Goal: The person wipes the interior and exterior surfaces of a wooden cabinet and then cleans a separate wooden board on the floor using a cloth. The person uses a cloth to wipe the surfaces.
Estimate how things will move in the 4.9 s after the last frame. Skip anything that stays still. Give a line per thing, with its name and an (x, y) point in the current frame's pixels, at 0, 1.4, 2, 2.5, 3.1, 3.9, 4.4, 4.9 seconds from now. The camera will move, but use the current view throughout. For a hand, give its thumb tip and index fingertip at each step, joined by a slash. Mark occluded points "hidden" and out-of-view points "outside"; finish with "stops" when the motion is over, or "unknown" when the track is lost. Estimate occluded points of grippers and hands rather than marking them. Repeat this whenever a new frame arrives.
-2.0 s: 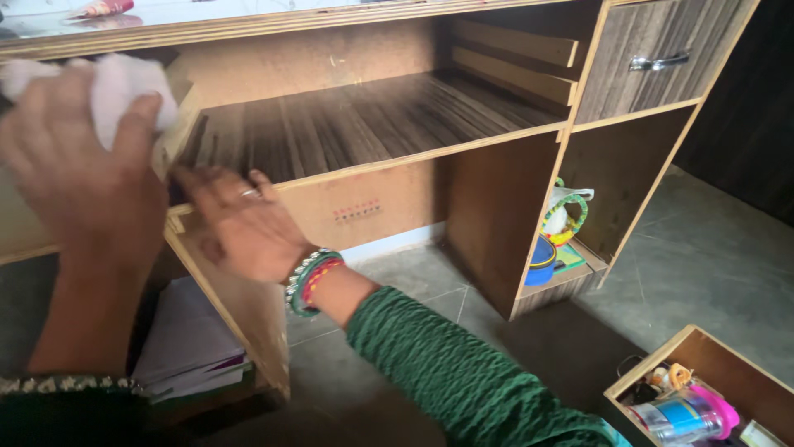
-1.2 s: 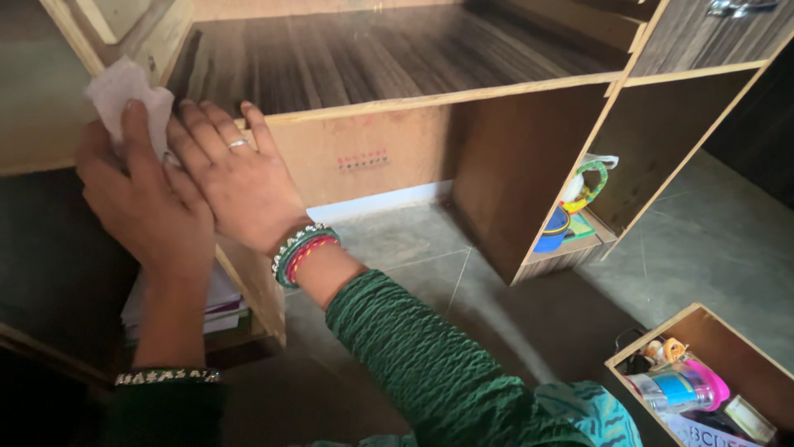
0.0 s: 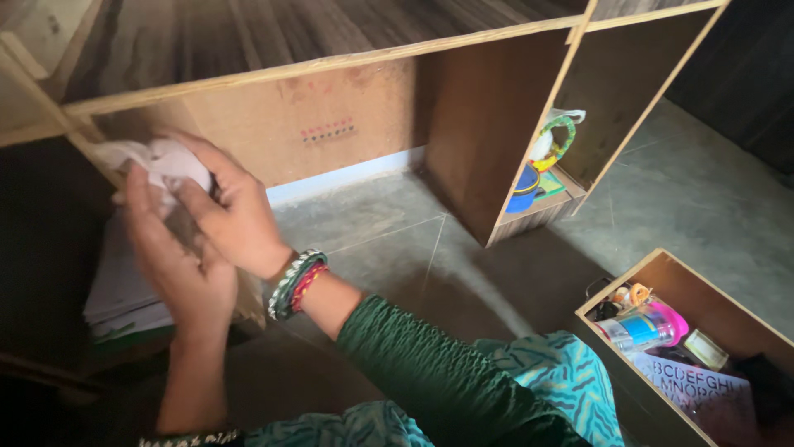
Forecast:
pale pink cloth: (167, 164) (469, 44) outside outside (571, 19) outside outside (582, 10)
left hand: (211, 210)/(140, 177) (456, 97)/(443, 45) outside outside outside outside outside outside
right hand: (177, 182)/(168, 135) (500, 55)/(495, 20) outside outside (571, 59)/(586, 6) outside outside (581, 40)/(604, 12)

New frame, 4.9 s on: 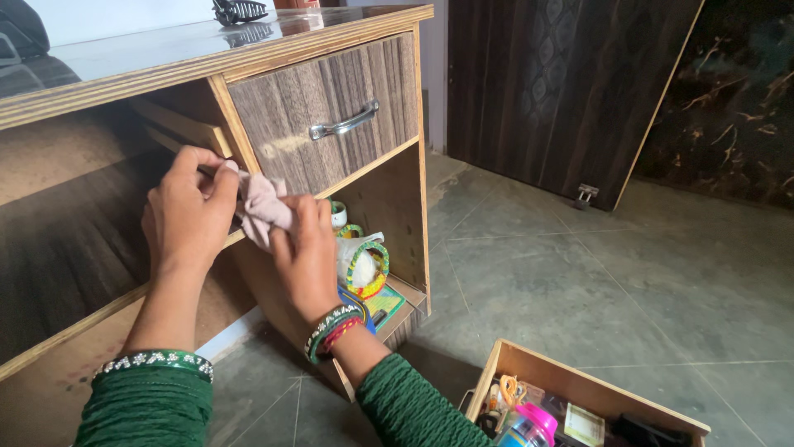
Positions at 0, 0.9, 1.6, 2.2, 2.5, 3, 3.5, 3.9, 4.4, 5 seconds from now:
pale pink cloth: (261, 205) (233, 100) (310, 67) (367, 65) (389, 56) (392, 107) (321, 89) (309, 142) (366, 149) (402, 131)
left hand: (230, 169)/(218, 167) (254, 138)/(195, 82) (303, 138)/(317, 97) (350, 87)/(361, 38) (353, 87)/(364, 40) (367, 112)/(370, 55) (287, 156)/(300, 126) (272, 156)/(280, 142) (308, 156)/(320, 132) (357, 152)/(372, 105)
right hand: (278, 229)/(286, 200) (243, 124)/(232, 85) (324, 96)/(317, 56) (375, 68)/(382, 41) (399, 63)/(410, 36) (393, 125)/(410, 97) (320, 117)/(335, 64) (294, 193)/(299, 140) (353, 175)/(384, 144) (393, 134)/(391, 83)

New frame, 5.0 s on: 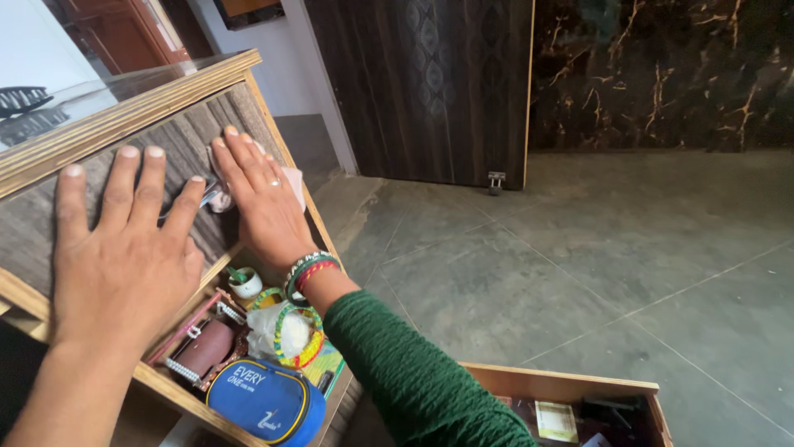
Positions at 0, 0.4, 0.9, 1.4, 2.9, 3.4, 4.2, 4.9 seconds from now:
pale pink cloth: (254, 190) (249, 149) (236, 226) (147, 325) (168, 395) (125, 379) (213, 436) (237, 445)
left hand: (189, 240)/(191, 178) (206, 245)/(192, 184) (198, 251)/(198, 206) (112, 358)/(152, 293) (194, 434)/(173, 400) (144, 405)/(138, 392) (249, 440)/(227, 438) outside/(250, 444)
right hand: (247, 196)/(218, 142) (268, 174)/(263, 116) (242, 251)/(260, 206) (139, 359)/(160, 300) (156, 446)/(168, 356) (160, 424)/(158, 384) outside/(231, 430) outside/(251, 442)

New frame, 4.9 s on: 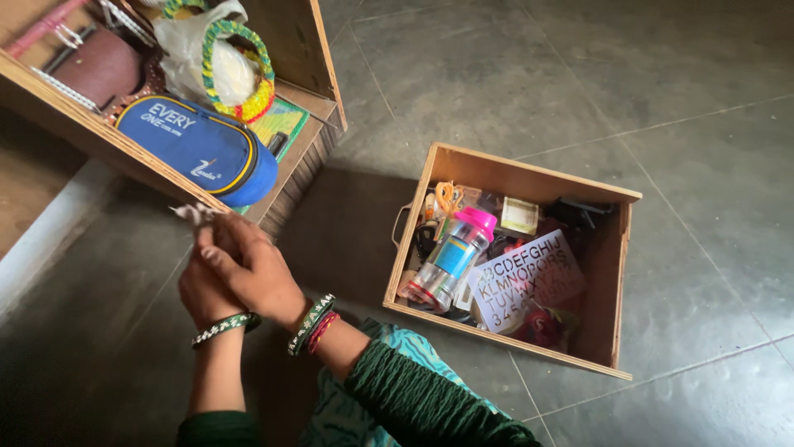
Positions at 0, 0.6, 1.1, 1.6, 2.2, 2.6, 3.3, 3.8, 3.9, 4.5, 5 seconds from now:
pale pink cloth: (198, 215) (146, 220) outside hidden hidden hidden outside outside outside outside outside
left hand: (237, 238)/(214, 218) (168, 254)/(128, 203) outside unknown
right hand: (206, 253)/(216, 215) (147, 242)/(147, 176) outside unknown

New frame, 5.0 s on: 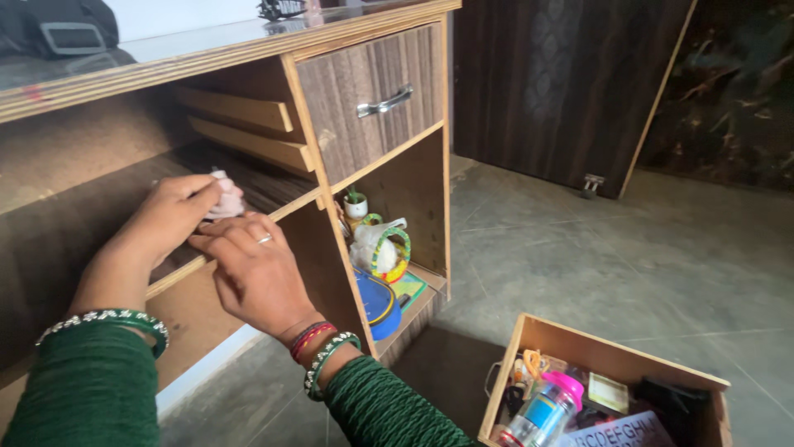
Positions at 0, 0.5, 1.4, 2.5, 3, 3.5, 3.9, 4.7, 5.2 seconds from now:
pale pink cloth: (221, 196) (200, 192) (184, 179) outside outside outside outside hidden hidden
dark wood-grain shelf board: (99, 230) (99, 230) (99, 230) (55, 241) (74, 237) (78, 259) (78, 288) (229, 329) (436, 285)
left hand: (221, 182)/(234, 190) (212, 180)/(211, 179) (202, 194)/(191, 178) outside outside outside outside unknown
right hand: (222, 265)/(195, 240) (235, 264)/(209, 237) (259, 252)/(230, 215) (109, 283)/(49, 254) (117, 310)/(47, 278) (72, 387)/outside outside unknown

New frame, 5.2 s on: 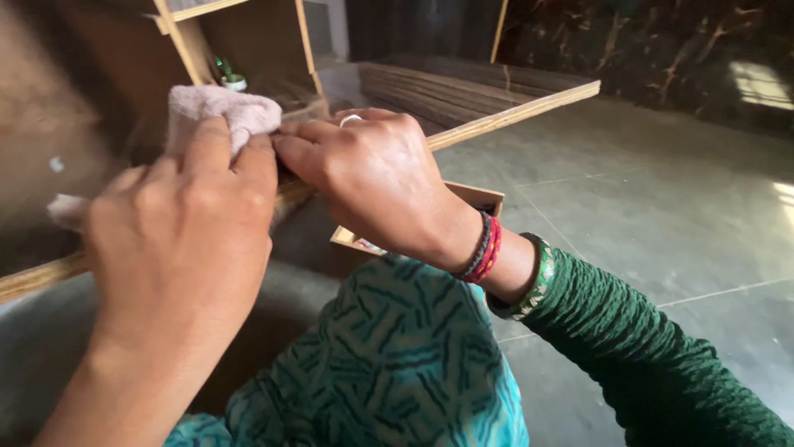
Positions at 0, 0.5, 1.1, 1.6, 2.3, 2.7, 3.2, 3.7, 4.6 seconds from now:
pale pink cloth: (221, 115) (368, 105) (473, 103) (611, 140) (685, 220) (670, 234) (640, 248) (614, 265) (598, 276)
dark wood-grain shelf board: (273, 130) (397, 116) (510, 128) (590, 154) (665, 223) (680, 243) (662, 254) (644, 265) (629, 269)
left hand: (241, 170)/(243, 153) (375, 140)/(375, 135) (463, 139)/(467, 134) (604, 169)/(603, 166) (673, 238)/(676, 235) (654, 251)/(665, 245) (631, 269)/(646, 260) (602, 292)/(623, 278) (580, 312)/(606, 287)
right hand: (313, 169)/(281, 143) (421, 156)/(406, 134) (494, 154)/(490, 146) (631, 194)/(619, 173) (684, 267)/(682, 250) (674, 266)/(670, 259) (653, 280)/(656, 267) (629, 301)/(641, 282) (604, 307)/(619, 293)

